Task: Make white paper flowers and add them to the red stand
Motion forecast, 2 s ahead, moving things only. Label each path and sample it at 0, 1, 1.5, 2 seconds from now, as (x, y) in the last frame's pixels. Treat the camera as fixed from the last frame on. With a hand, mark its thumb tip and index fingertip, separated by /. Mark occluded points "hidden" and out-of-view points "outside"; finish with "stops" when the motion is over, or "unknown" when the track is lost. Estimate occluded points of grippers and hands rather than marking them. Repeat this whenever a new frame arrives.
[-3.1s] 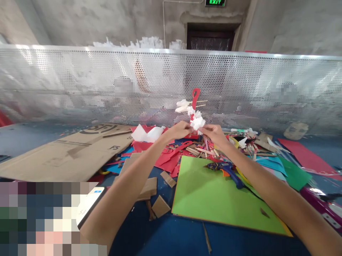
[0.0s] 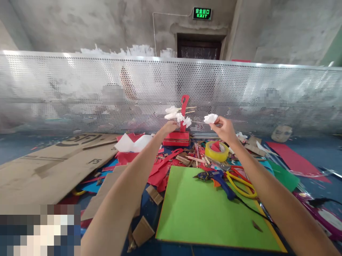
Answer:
white paper flower: (211, 119) (195, 113) (183, 114) (190, 114)
right hand: (210, 124)/(213, 126) (200, 117)/(199, 118) (188, 116)/(186, 115) (195, 113)/(193, 114)

